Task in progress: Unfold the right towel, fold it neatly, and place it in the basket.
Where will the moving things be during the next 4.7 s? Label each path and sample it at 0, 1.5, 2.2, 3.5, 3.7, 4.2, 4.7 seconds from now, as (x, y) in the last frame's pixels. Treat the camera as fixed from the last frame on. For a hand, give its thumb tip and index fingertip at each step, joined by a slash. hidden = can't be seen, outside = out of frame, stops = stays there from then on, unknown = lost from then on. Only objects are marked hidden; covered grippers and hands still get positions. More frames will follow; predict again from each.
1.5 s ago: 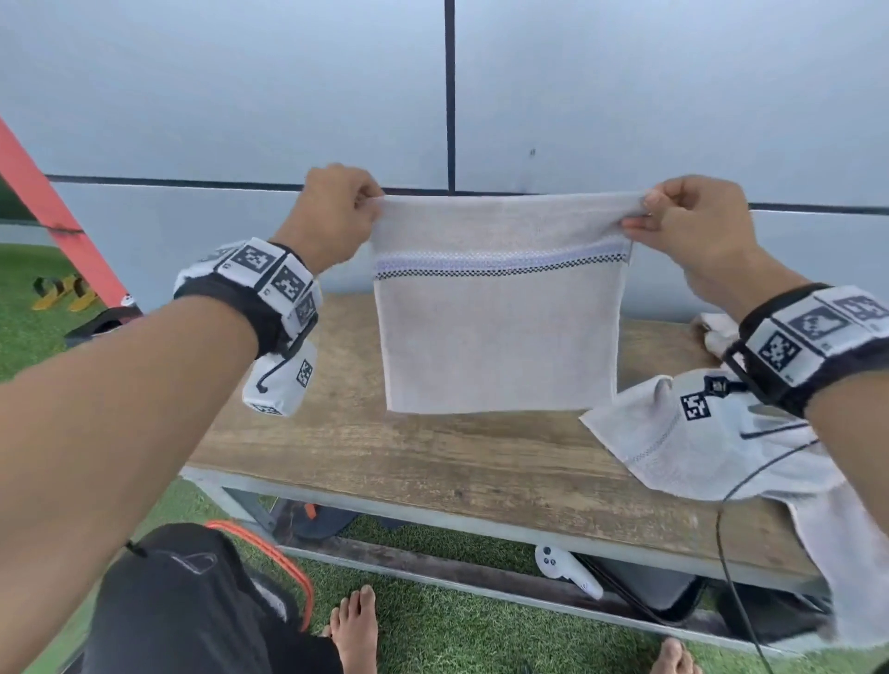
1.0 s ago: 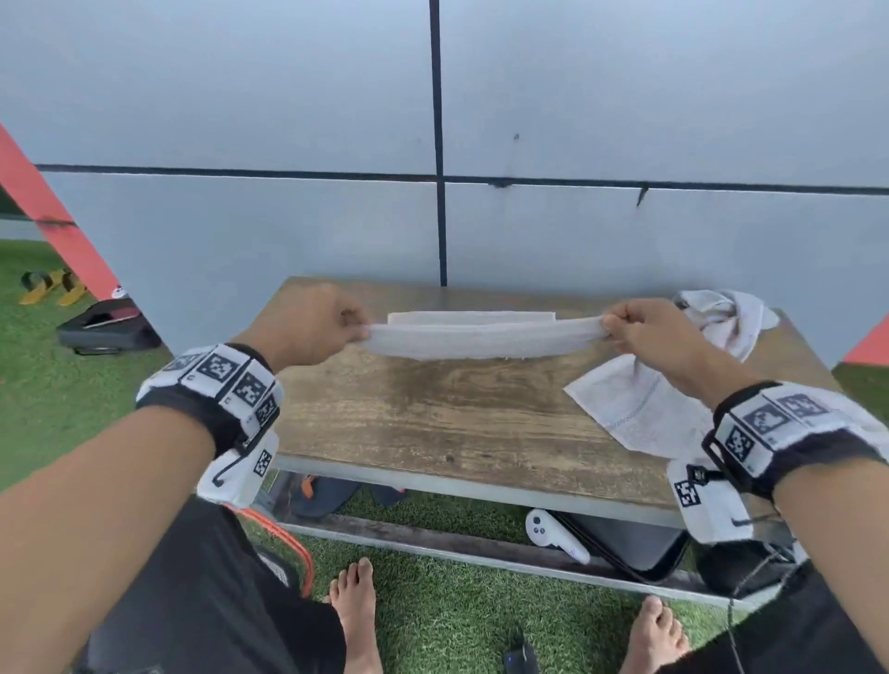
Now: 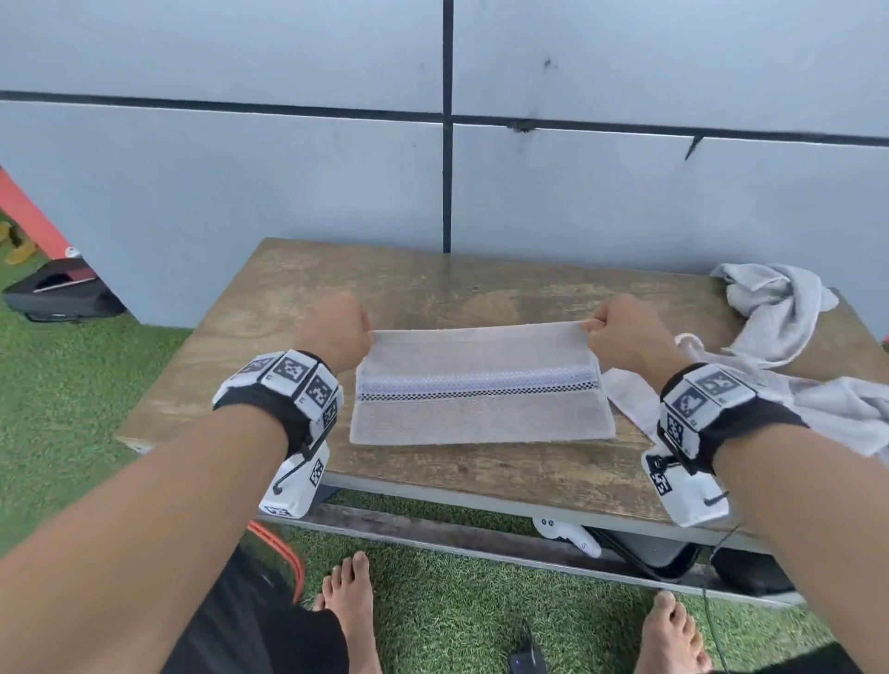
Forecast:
light gray towel with checkered stripe: (481, 385) (479, 293) (473, 408) stops
left hand: (367, 335)/(364, 341) (337, 272)/(323, 275) (364, 429)/(333, 447) (470, 381)/(470, 347) (467, 392)/(465, 355) (463, 392)/(451, 351) (441, 390)/(425, 350)
right hand: (594, 325)/(608, 338) (624, 278)/(626, 274) (596, 420)/(606, 438) (479, 391)/(479, 348) (480, 397)/(480, 358) (488, 392)/(500, 352) (514, 392)/(531, 352)

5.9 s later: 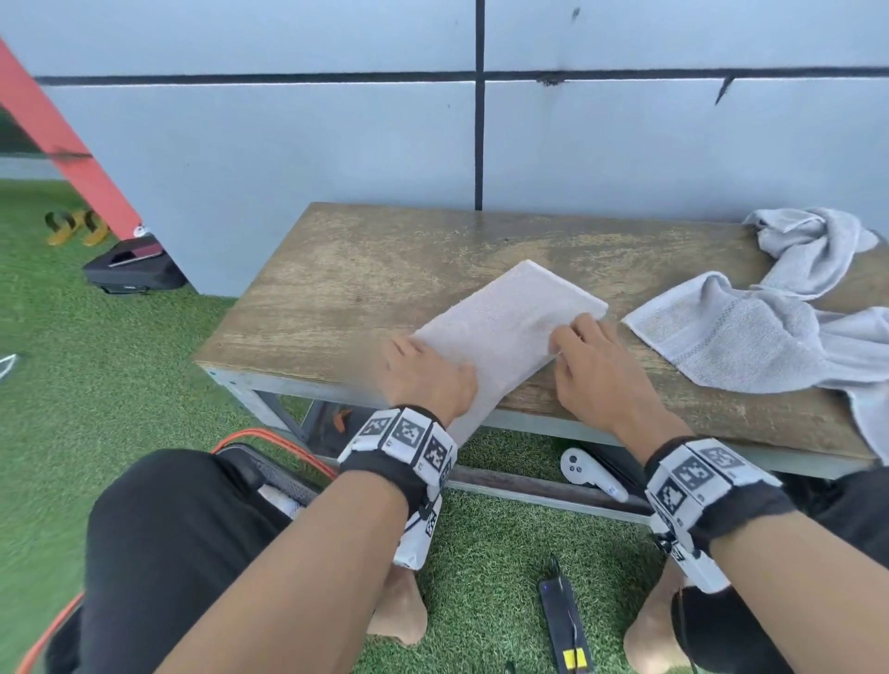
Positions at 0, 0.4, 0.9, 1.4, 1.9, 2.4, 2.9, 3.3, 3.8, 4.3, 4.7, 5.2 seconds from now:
light gray towel with checkered stripe: (493, 338) (503, 363) (502, 361) (507, 350) (501, 341) (504, 346) (508, 337) (510, 343) (511, 340) (508, 340) (506, 338) (500, 354)
left hand: (462, 361)/(405, 345) (458, 389)/(421, 372) (464, 384)/(437, 365) (476, 390)/(483, 353) (462, 352)/(473, 352) (465, 318)/(447, 346) (469, 297)/(455, 327) (471, 297)/(457, 330) (466, 293)/(455, 327) (505, 327)/(495, 293) (497, 324)/(487, 292) (501, 343)/(490, 310)
right hand: (564, 363)/(556, 354) (568, 391)/(554, 342) (576, 438)/(526, 358) (520, 461)/(519, 365) (537, 387)/(526, 372) (535, 329)/(538, 351) (542, 319)/(559, 348) (549, 312)/(565, 350) (547, 307)/(568, 345) (517, 327)/(520, 300) (512, 328)/(525, 299) (512, 348)/(510, 313)

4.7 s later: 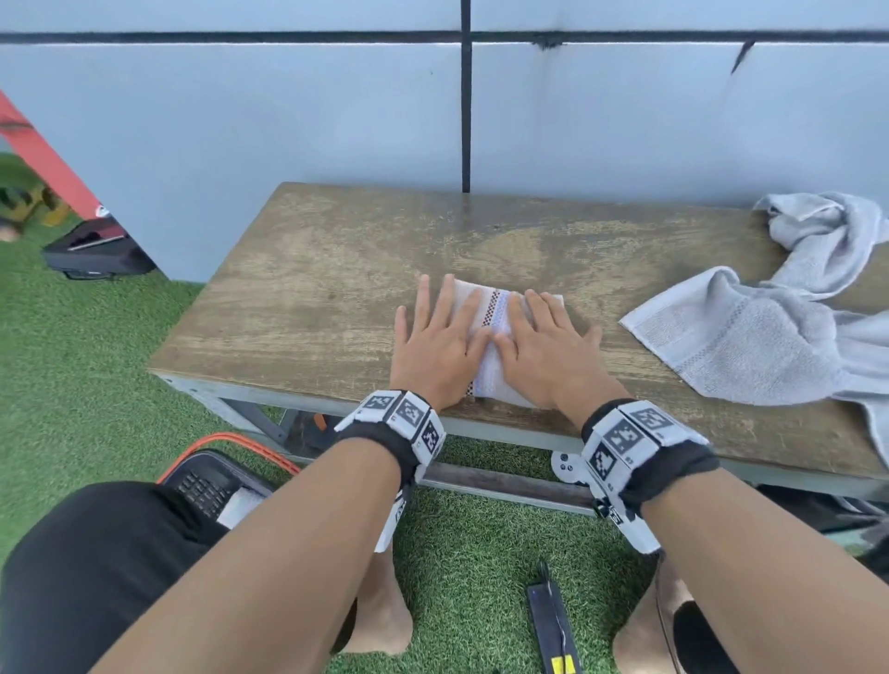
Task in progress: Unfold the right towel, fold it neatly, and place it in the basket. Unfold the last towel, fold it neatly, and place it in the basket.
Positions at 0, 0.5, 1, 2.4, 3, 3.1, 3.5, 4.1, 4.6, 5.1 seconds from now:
light gray towel with checkered stripe: (493, 342) (487, 360) (484, 362) (39, 331) (144, 531) (167, 554) (173, 612) (175, 632) (169, 627) (176, 640)
left hand: (483, 327)/(473, 290) (488, 350)/(476, 311) (457, 349)/(433, 310) outside (100, 557)/(80, 563) (123, 577)/(96, 590) (126, 653)/(137, 638) (142, 673)/(137, 659) (141, 656)/(112, 670) (76, 548)/(89, 559)
right hand: (500, 332)/(515, 298) (499, 356)/(498, 315) (503, 358)/(513, 315) (149, 321)/(121, 274) (166, 518)/(160, 495) (178, 536)/(180, 511) (197, 571)/(180, 564) (206, 600)/(190, 594) (192, 575)/(188, 578) (129, 457)/(130, 464)

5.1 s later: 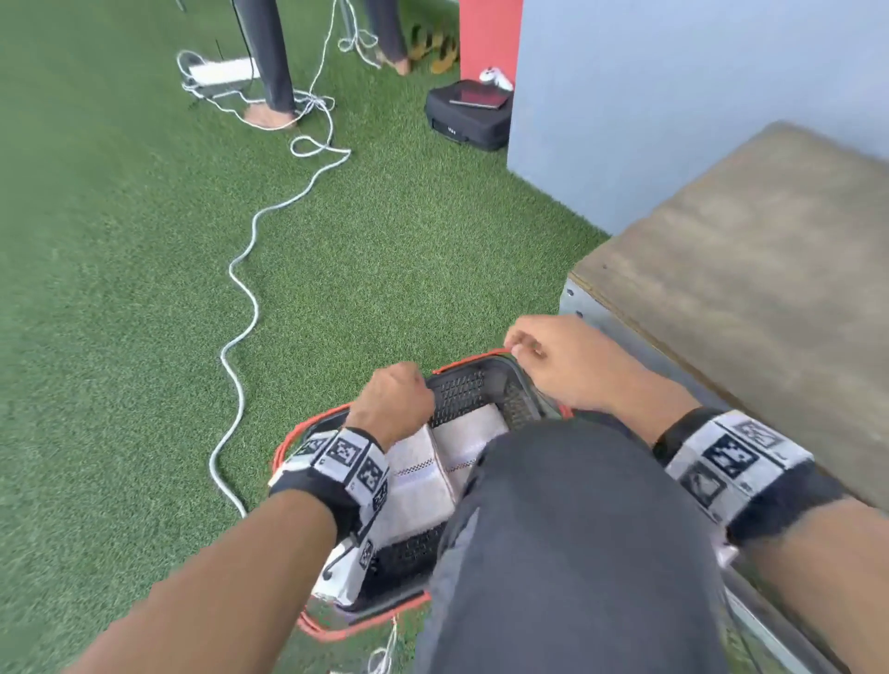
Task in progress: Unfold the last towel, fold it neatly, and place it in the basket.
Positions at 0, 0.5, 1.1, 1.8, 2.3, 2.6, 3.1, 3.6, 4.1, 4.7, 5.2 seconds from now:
left hand: (416, 387)/(420, 404) (724, 293)/(705, 304) outside outside outside outside outside outside outside outside outside
right hand: (515, 350)/(506, 354) outside outside unknown

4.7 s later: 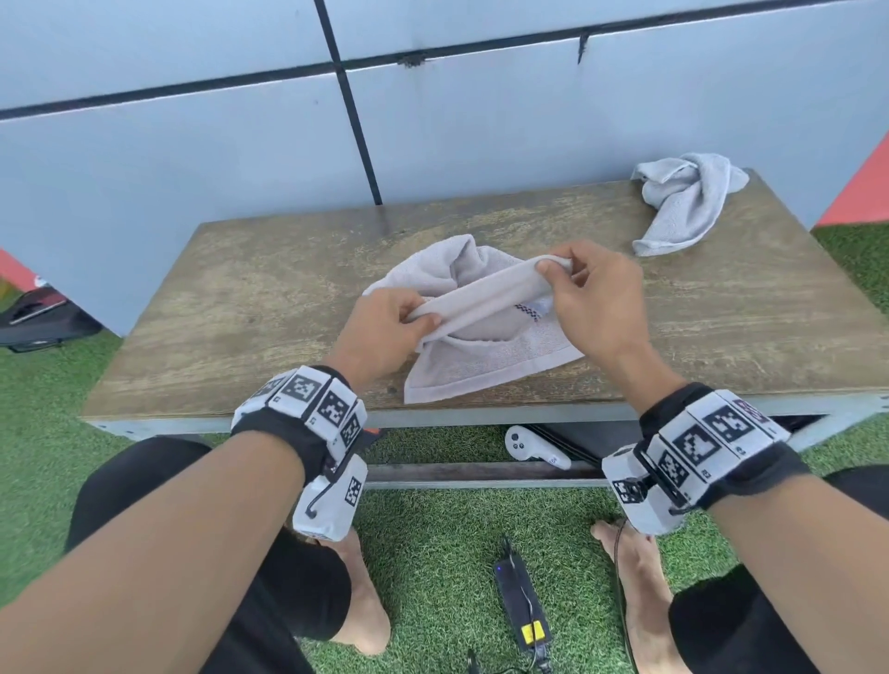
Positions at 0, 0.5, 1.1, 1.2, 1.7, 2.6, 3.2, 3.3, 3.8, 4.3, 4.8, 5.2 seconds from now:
light gray towel with checkered stripe: (479, 317) (492, 314) (458, 318) (468, 316) (435, 295) (391, 73) (386, 150) (381, 171) (384, 249) (379, 390) (409, 320) (425, 270)
left hand: (437, 316)/(431, 327) (409, 257)/(377, 292) (391, 308)/(393, 318) (416, 335)/(412, 351) (441, 325)/(435, 330) (294, 32)/(304, 46) (304, 170)/(302, 195) (307, 219)/(302, 243) (284, 263)/(282, 294) (274, 310)/(251, 358) (304, 248)/(312, 274) (331, 199)/(330, 213)
right hand: (544, 261)/(543, 272) (585, 237)/(584, 248) (531, 314)/(530, 322) (519, 341)/(512, 346) (474, 341)/(483, 347) (516, 4)/(511, 10) (536, 135)/(542, 150) (543, 171)/(554, 189) (581, 241)/(584, 254) (591, 288)/(592, 307) (560, 216)/(563, 229) (521, 180)/(528, 191)

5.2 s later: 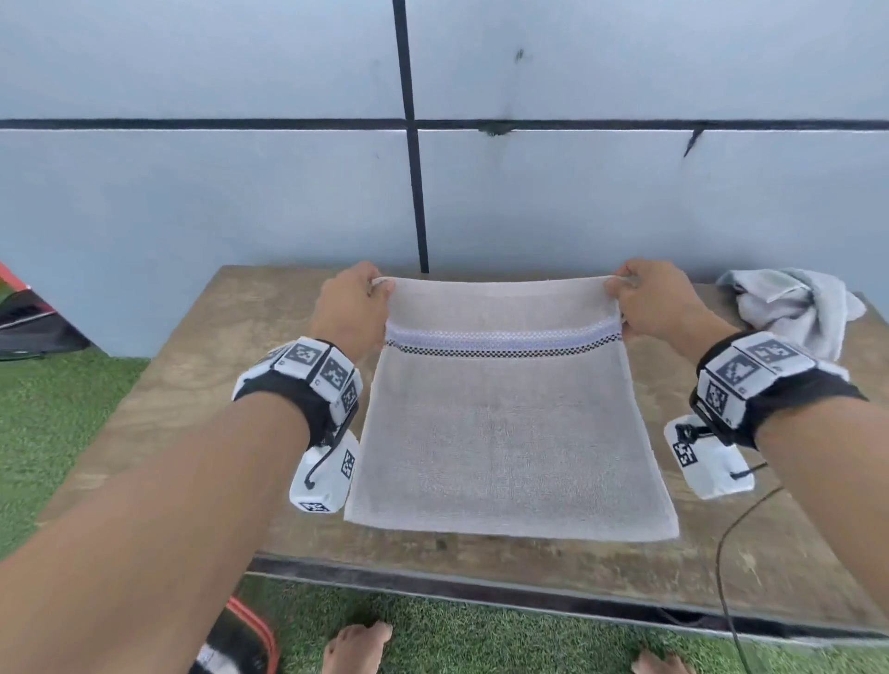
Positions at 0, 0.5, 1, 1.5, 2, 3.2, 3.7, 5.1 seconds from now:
light gray towel with checkered stripe: (506, 406) (506, 423) (525, 449) (533, 466) (532, 457) (526, 477) (526, 475) (539, 491)
left hand: (385, 279)/(381, 293) (401, 316)/(399, 311) (524, 374)/(522, 350) (559, 394)/(574, 390) (561, 368)/(562, 364) (560, 401)/(564, 399) (574, 416)/(566, 417) (463, 451)/(465, 432)
right hand: (611, 283)/(616, 294) (585, 317)/(587, 317) (565, 362)/(558, 354) (588, 401)/(587, 396) (587, 367)/(585, 366) (562, 410)/(572, 409) (574, 404)/(579, 414) (636, 457)/(643, 474)

